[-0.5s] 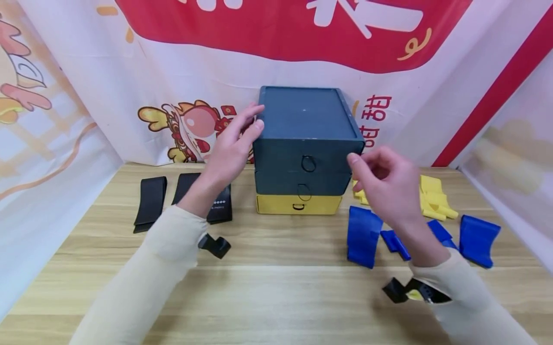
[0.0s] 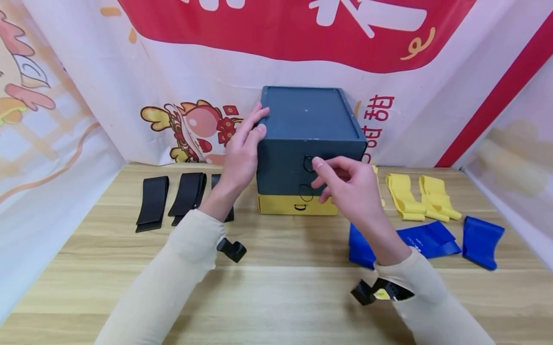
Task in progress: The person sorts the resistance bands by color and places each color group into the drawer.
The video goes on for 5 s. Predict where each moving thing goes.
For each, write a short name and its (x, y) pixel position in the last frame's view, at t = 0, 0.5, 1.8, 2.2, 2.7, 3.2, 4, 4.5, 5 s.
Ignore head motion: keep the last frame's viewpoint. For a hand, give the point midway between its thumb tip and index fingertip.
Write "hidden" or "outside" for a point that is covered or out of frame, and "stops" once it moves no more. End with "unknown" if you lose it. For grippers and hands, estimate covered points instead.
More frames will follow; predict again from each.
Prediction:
dark blue drawer with loop pull: (309, 157) (310, 157) (311, 158) (310, 160) (311, 164) (312, 168) (315, 176) (316, 180) (317, 183)
right hand: (307, 164) (304, 165) (305, 169) (305, 170) (306, 175) (307, 182) (309, 197) (309, 203) (311, 208)

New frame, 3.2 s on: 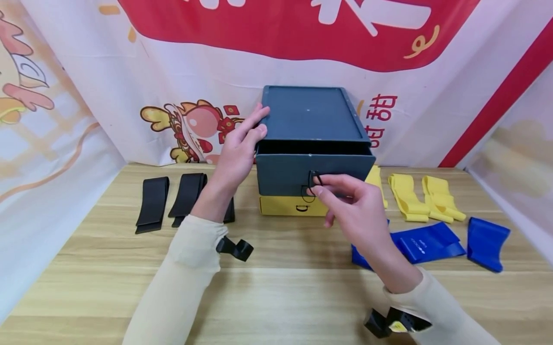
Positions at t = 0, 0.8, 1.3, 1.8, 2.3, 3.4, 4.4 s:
dark blue drawer with loop pull: (314, 169) (317, 177) (318, 180) stops
right hand: (309, 183) (312, 198) (312, 205) (314, 209) (317, 208) (395, 174) (373, 186)

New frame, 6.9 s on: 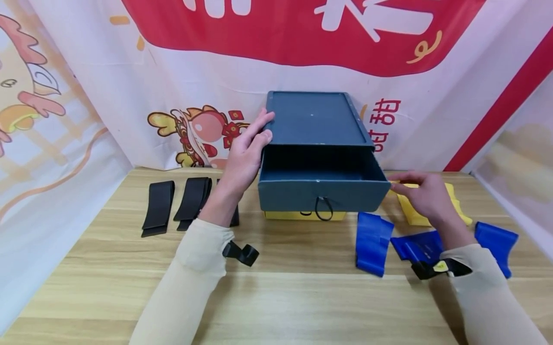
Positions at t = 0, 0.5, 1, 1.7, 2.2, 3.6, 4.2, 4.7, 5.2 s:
yellow resistance band: (391, 186) (392, 186) (394, 186) (406, 176) (408, 159) (375, 111) (351, 153) (353, 168) (349, 167)
right hand: (382, 180) (388, 166) (393, 162) (414, 145) (419, 120) (388, 54) (353, 118) (355, 153) (351, 155)

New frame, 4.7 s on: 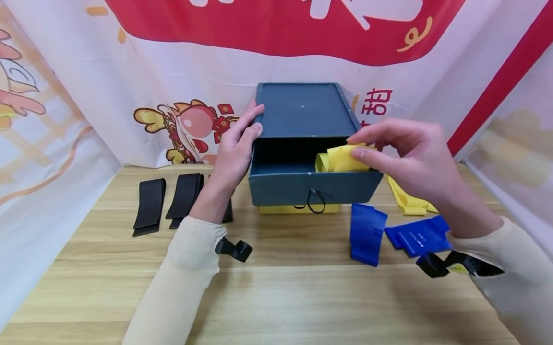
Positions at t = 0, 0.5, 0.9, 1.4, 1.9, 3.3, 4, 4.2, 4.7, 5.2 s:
yellow resistance band: (343, 160) (340, 159) (337, 160) (332, 157) stops
right hand: (345, 145) (342, 148) (339, 152) (341, 150) (366, 141) (419, 177) (414, 187) (414, 189) (409, 197) (405, 205)

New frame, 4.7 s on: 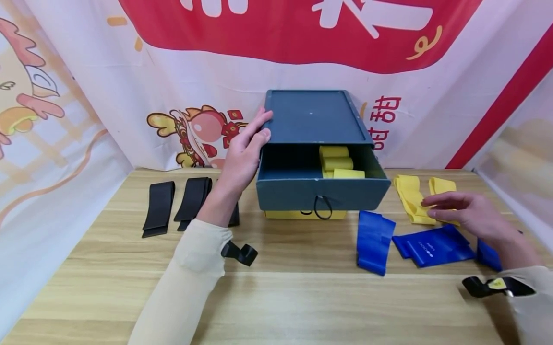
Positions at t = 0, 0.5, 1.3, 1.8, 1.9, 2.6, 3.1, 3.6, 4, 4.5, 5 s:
yellow resistance band: (412, 199) (412, 199) (411, 199) (410, 199) (411, 199) (410, 194) (414, 198) (413, 206) (413, 189) (418, 162) (415, 130)
right hand: (418, 204) (413, 213) (411, 217) (411, 216) (411, 217) (414, 202) (416, 186) (416, 175) (419, 155) (425, 120) (423, 77)

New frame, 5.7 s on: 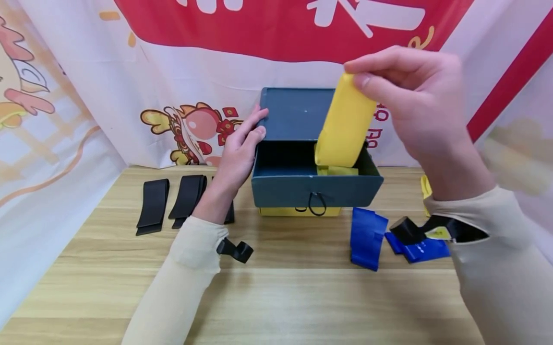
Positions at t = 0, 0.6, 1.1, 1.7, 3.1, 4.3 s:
yellow resistance band: (346, 122) (312, 145) (316, 163) (314, 167) (301, 167) (301, 167)
right hand: (348, 66) (303, 107) (305, 143) (305, 152) (317, 149) (438, 171)

